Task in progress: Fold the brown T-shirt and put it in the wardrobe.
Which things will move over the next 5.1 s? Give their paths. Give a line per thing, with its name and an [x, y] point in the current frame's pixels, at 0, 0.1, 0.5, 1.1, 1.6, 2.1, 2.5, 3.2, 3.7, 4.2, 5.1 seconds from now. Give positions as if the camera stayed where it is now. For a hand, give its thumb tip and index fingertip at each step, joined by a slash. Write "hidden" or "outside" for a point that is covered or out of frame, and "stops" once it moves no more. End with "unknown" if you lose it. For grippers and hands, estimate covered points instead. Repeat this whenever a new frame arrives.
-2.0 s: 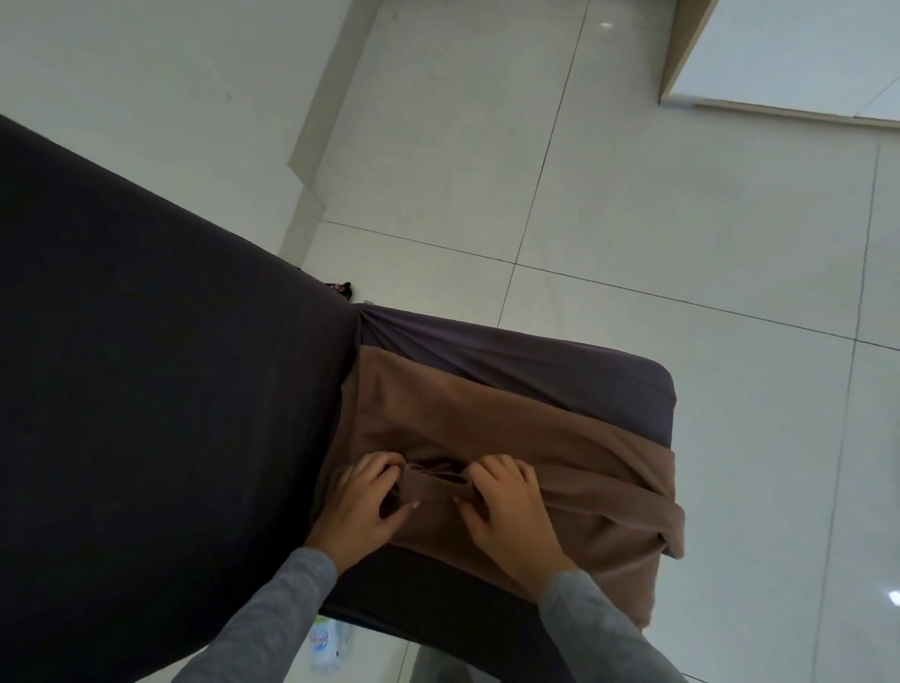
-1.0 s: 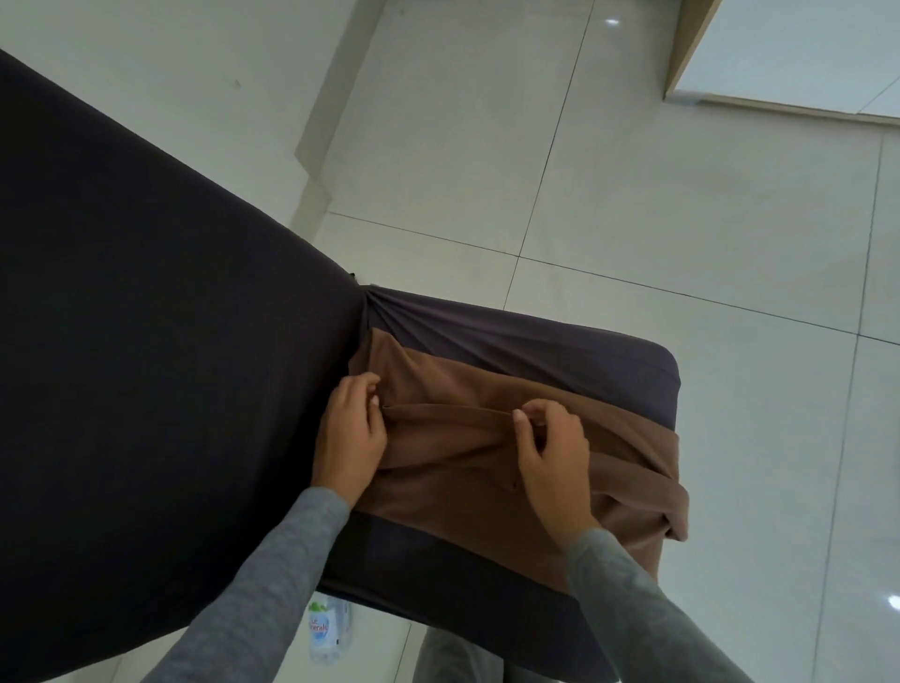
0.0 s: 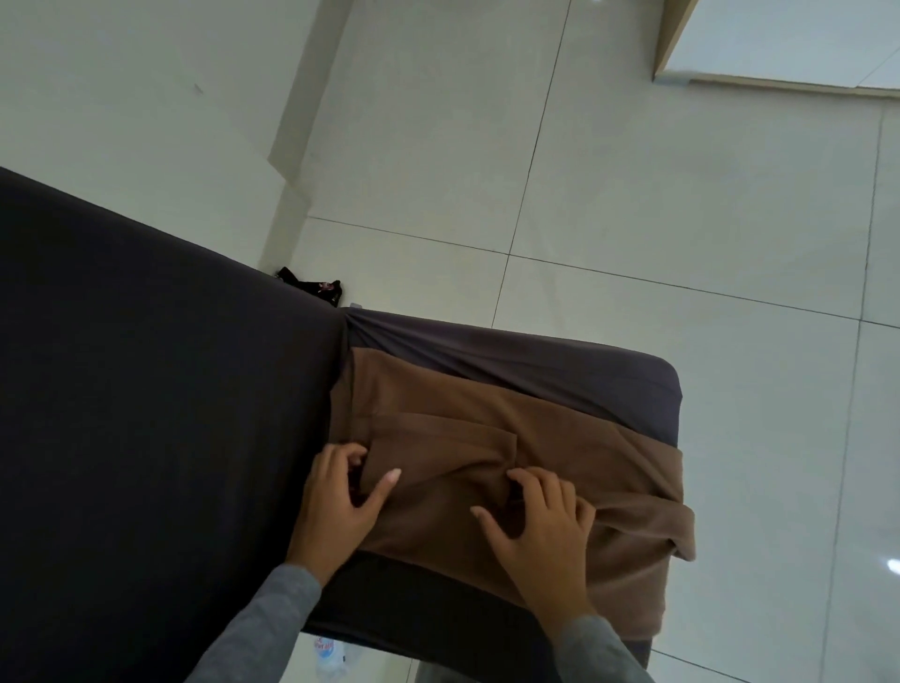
brown T-shirt: [503, 486] [502, 487] [497, 489] [496, 491] [512, 497] [532, 506] [534, 504] [549, 510] [538, 502] [532, 505] [542, 511]
left hand: [397, 475]/[373, 458] [402, 482]/[376, 472] [357, 447]/[360, 456] [493, 454]/[485, 415] [504, 448]/[483, 412] [577, 463]/[564, 424] [576, 465]/[565, 421] [576, 465]/[567, 422] [628, 542]/[608, 528] [616, 525]/[614, 522] [586, 452]/[571, 432]
right hand: [478, 508]/[506, 481] [482, 505]/[503, 486] [501, 503]/[511, 488] [662, 553]/[665, 511] [716, 563]/[719, 561] [685, 509]/[661, 523] [665, 521]/[646, 541] [731, 532]/[733, 539] [679, 537]/[671, 548] [674, 541]/[673, 555] [718, 522]/[721, 506]

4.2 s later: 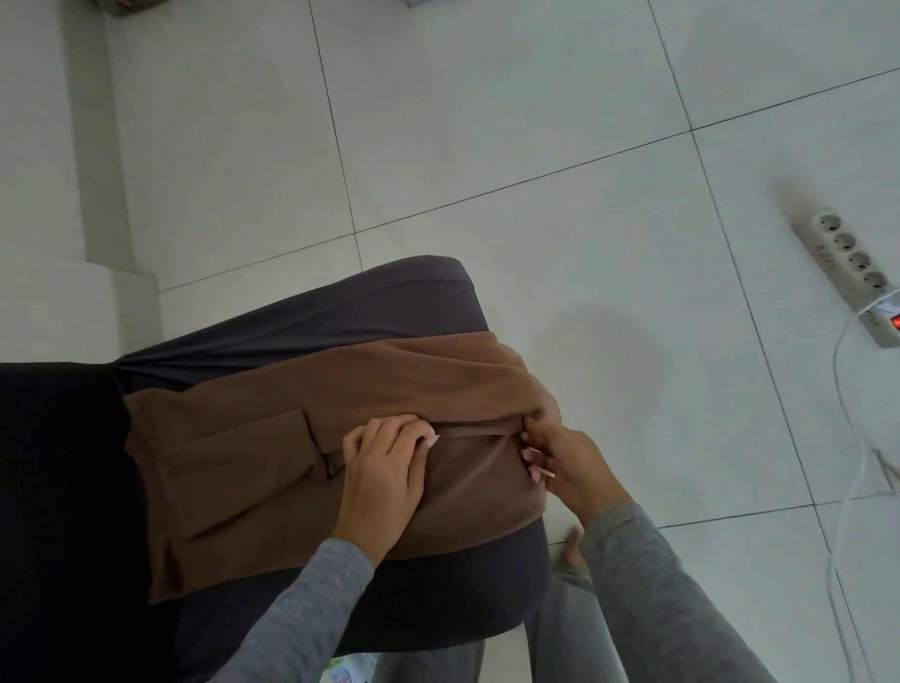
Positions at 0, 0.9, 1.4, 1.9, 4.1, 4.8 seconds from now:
brown T-shirt: [340, 458] [343, 459] [334, 455] [338, 451] [262, 455] [235, 481]
left hand: [424, 436]/[429, 433] [349, 380]/[348, 368] [326, 356]/[312, 370] [397, 402]/[391, 354] [126, 553]/[182, 507] [155, 584]/[150, 576]
right hand: [522, 422]/[521, 436] [542, 383]/[539, 366] [464, 338]/[467, 341] [462, 390]/[480, 347] [156, 490]/[152, 460] [137, 403]/[151, 408]

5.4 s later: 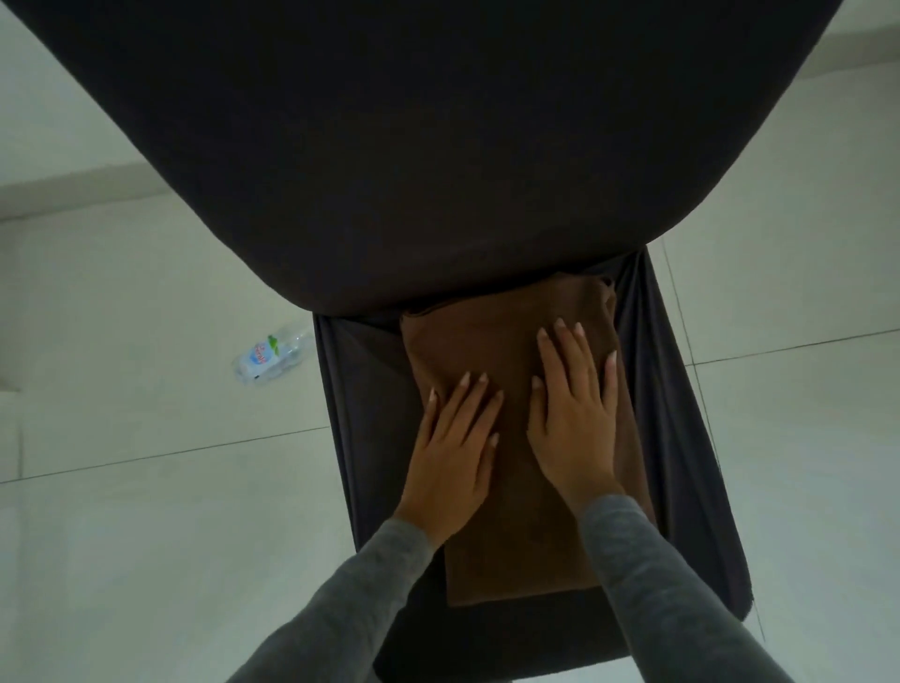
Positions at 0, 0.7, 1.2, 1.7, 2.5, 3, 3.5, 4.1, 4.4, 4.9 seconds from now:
brown T-shirt: [523, 437] [524, 432] [518, 435] [525, 427] [495, 436] outside hidden hidden hidden hidden
left hand: [496, 434]/[496, 388] [500, 471]/[491, 418] [463, 482]/[421, 430] [540, 513]/[550, 492] [514, 482]/[494, 433] outside/[715, 657] unknown
right hand: [538, 379]/[543, 335] [534, 436]/[554, 387] [598, 489]/[637, 448] [600, 538]/[610, 544] [587, 562]/[564, 557] outside/[730, 611] unknown

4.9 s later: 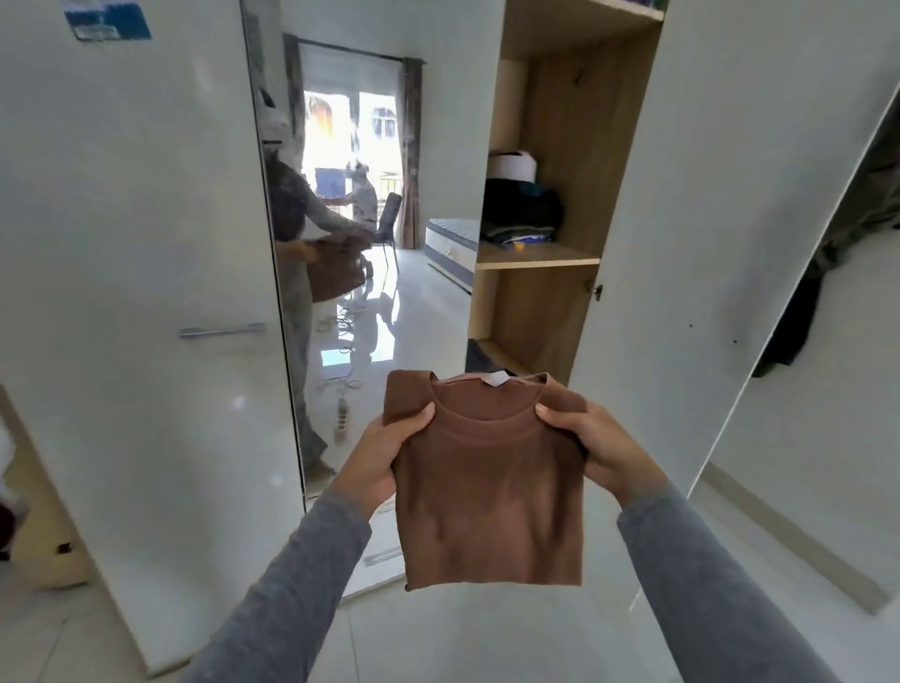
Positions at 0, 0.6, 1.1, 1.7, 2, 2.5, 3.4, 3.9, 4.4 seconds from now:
brown T-shirt: [488, 486] [538, 349] [564, 330] [508, 346] [497, 379] [490, 387] [487, 388] [486, 383] [499, 369]
left hand: [437, 409]/[439, 405] [511, 328]/[514, 322] [536, 323]/[536, 319] [495, 318]/[495, 315] [485, 367]/[472, 364] [468, 412]/[451, 409] [482, 404]/[464, 396] [483, 393]/[460, 391] [503, 347]/[480, 348]
right hand: [532, 409]/[524, 389] [570, 324]/[571, 314] [586, 315]/[585, 313] [523, 349]/[526, 335] [520, 390]/[521, 393] [523, 393]/[522, 394] [505, 390]/[508, 391] [505, 396]/[506, 384] [528, 345]/[526, 340]

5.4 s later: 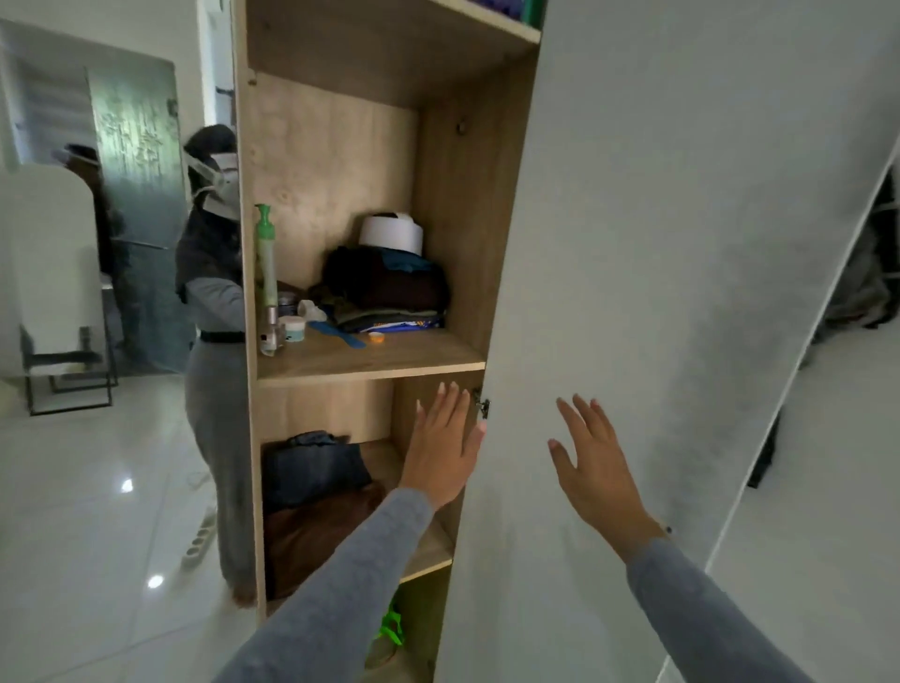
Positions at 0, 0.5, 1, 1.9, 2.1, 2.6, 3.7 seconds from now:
white wardrobe door: [661, 324] [698, 229] [696, 226] [613, 226] [552, 190] [457, 150] [419, 207]
left hand: [481, 418]/[466, 383] [753, 278]/[735, 236] [865, 272]/[882, 235] [626, 235]/[646, 140] [508, 221]/[503, 126] [319, 216]/[321, 144] [290, 251]/[259, 203]
right hand: [552, 433]/[562, 393] [832, 342]/[867, 291] [819, 352]/[782, 373] [591, 383]/[572, 334] [496, 339]/[488, 297] [361, 259]/[367, 207] [329, 262]/[338, 220]

